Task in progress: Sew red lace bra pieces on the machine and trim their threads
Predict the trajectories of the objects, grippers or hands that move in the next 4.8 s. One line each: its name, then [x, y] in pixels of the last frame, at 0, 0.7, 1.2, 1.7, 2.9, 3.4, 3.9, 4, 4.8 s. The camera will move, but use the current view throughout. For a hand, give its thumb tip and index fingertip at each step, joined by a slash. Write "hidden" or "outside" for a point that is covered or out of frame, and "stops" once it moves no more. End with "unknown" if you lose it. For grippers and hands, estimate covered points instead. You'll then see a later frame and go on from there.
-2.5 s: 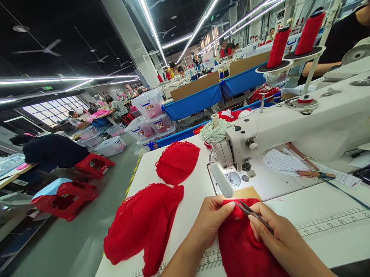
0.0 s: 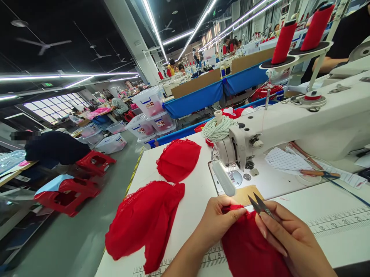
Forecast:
red lace bra piece: [249, 245] [253, 246] [254, 244] [255, 250] hidden hidden [251, 269] [258, 269] outside
thread snips with red handle: [267, 213] [268, 208] [300, 195] [280, 213] hidden hidden [325, 193] stops
left hand: [250, 209]/[248, 218] [247, 208]/[249, 215] [250, 213]/[247, 212] [247, 218]/[242, 206] unknown
right hand: [259, 212]/[255, 213] [254, 203]/[253, 211] [292, 193]/[283, 186] [257, 206]/[264, 218] unknown

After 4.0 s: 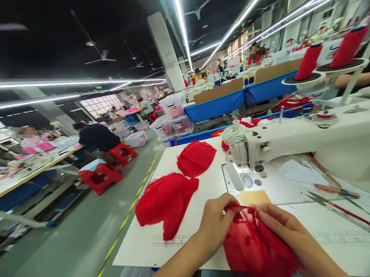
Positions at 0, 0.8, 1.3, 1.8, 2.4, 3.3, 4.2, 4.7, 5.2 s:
red lace bra piece: [254, 243] [263, 247] [257, 246] [262, 251] [262, 254] [261, 247] [264, 220] [264, 216] [264, 211]
left hand: [237, 208]/[244, 210] [251, 216]/[243, 215] [255, 226]/[245, 220] [249, 221]/[250, 218] [242, 224]/[254, 224] [253, 215]/[247, 215] [241, 185]/[241, 185] [249, 205]/[247, 190] [254, 212]/[246, 189]
right hand: [259, 211]/[256, 215] [258, 216]/[264, 225] [258, 214]/[260, 227] [256, 223]/[258, 223] [254, 224]/[263, 236] [256, 216]/[260, 227] [258, 189]/[247, 191] [255, 187]/[248, 190] [257, 183]/[254, 192]

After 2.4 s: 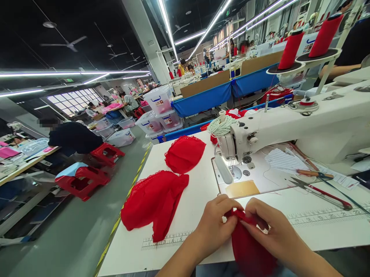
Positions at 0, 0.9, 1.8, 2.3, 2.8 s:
red lace bra piece: [251, 245] [251, 238] [253, 209] [252, 206] [252, 200]
left hand: [232, 217]/[243, 216] [242, 207]/[236, 208] [230, 178]/[230, 178] [238, 196]/[236, 182] [243, 203]/[235, 181]
right hand: [244, 216]/[252, 226] [245, 208]/[249, 218] [246, 180]/[236, 183] [243, 178]/[237, 182] [245, 174]/[242, 183]

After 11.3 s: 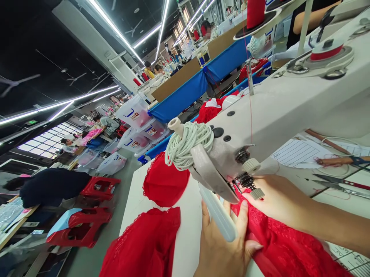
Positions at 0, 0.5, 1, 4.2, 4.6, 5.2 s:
left hand: [259, 245]/[245, 203] [259, 246]/[245, 204] [264, 253]/[245, 203] [259, 240]/[240, 198] [257, 237]/[239, 197] [257, 236]/[241, 196]

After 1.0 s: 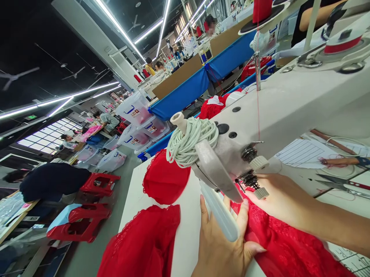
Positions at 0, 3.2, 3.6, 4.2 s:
left hand: [264, 252]/[246, 202] [260, 239]/[241, 197] [258, 236]/[240, 196] [258, 235]/[242, 195]

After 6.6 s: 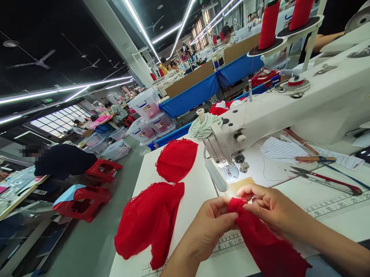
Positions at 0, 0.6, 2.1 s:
red lace bra piece: [263, 240] [259, 241] [252, 230]
left hand: [243, 211]/[246, 208] [237, 200]/[238, 199] [230, 195]/[228, 198]
right hand: [241, 203]/[237, 203] [244, 211]/[248, 223] [254, 210]/[244, 214]

